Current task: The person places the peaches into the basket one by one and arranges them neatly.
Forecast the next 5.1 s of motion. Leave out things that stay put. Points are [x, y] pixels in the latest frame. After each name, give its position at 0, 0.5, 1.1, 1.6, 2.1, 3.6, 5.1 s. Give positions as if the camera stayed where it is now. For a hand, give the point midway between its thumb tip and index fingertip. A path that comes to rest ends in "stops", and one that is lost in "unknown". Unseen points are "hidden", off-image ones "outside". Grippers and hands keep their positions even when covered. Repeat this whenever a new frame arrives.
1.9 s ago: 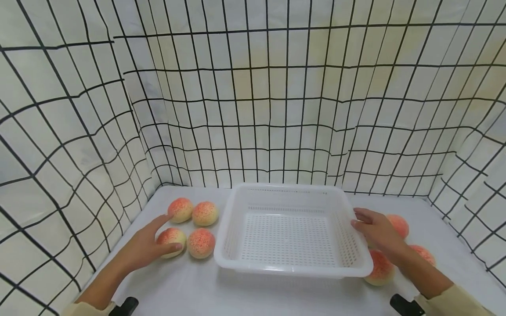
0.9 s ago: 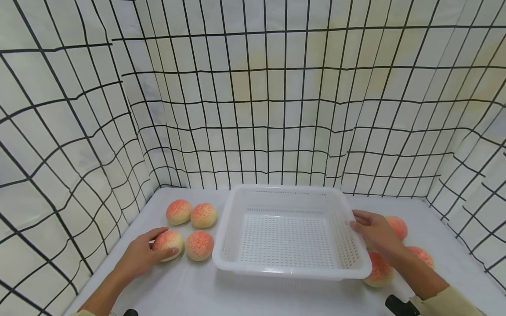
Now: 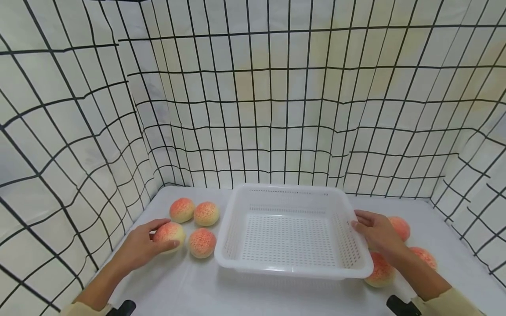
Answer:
yellow and pink peach: [169, 237] [171, 231] [172, 227] [179, 223] [183, 220] [204, 212] [232, 207]
left hand: [167, 230] [167, 225] [168, 221] [173, 216] [178, 215] [197, 208] [223, 205]

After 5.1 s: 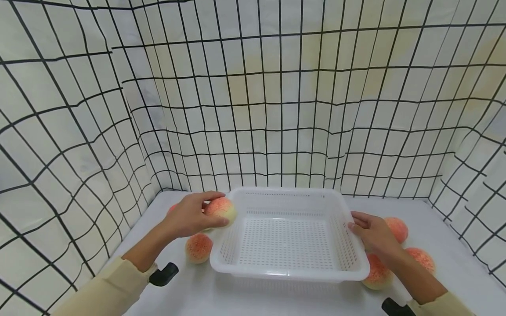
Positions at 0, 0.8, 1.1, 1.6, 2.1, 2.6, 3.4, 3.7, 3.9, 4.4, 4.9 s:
yellow and pink peach: [221, 212] [234, 209] [239, 209] [249, 206] [257, 205] [266, 205] [282, 207] [287, 207] [290, 207] [303, 207] [309, 207]
left hand: [218, 209] [231, 206] [236, 206] [247, 203] [254, 200] [263, 203] [278, 205] [283, 204] [287, 204] [300, 204] [305, 204]

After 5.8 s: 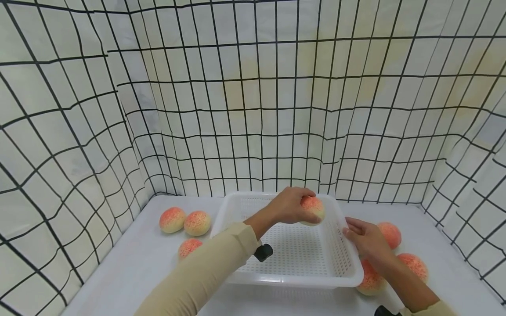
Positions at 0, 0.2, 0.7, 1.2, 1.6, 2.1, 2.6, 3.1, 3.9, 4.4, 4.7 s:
yellow and pink peach: [311, 211] [312, 211] [315, 211] [316, 213] [316, 215] [316, 217] [315, 220] [314, 224] stops
left hand: [307, 207] [308, 208] [311, 208] [311, 210] [311, 213] [311, 215] [309, 218] [310, 222] [308, 224] [301, 216] [287, 204]

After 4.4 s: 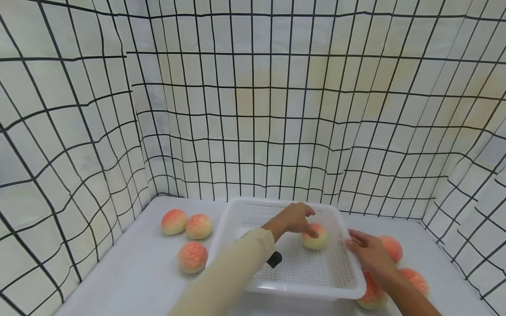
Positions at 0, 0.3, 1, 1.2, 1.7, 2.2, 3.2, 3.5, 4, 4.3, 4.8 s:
speckled pink peach: [193, 257] [193, 257] [193, 257] [193, 257] [193, 257] [194, 257] [193, 255] [192, 251] [191, 241] [192, 236] [196, 230]
left hand: [304, 224] [291, 211] [227, 200] [211, 210] [191, 229] [191, 243] [191, 251] [190, 248] [187, 238] [188, 232] [192, 228]

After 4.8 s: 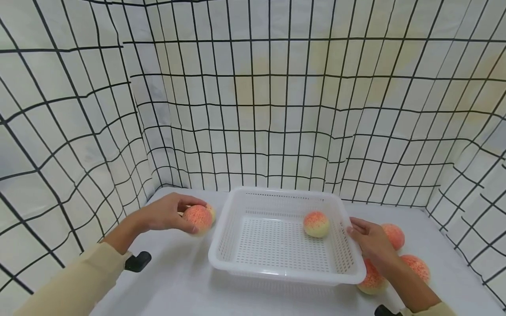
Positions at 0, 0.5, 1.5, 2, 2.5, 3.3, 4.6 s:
speckled pink peach: [198, 219] [205, 215] [227, 209] [240, 207] [251, 206] [265, 204] [278, 207]
left hand: [194, 218] [201, 212] [223, 206] [235, 204] [247, 202] [260, 202] [273, 204]

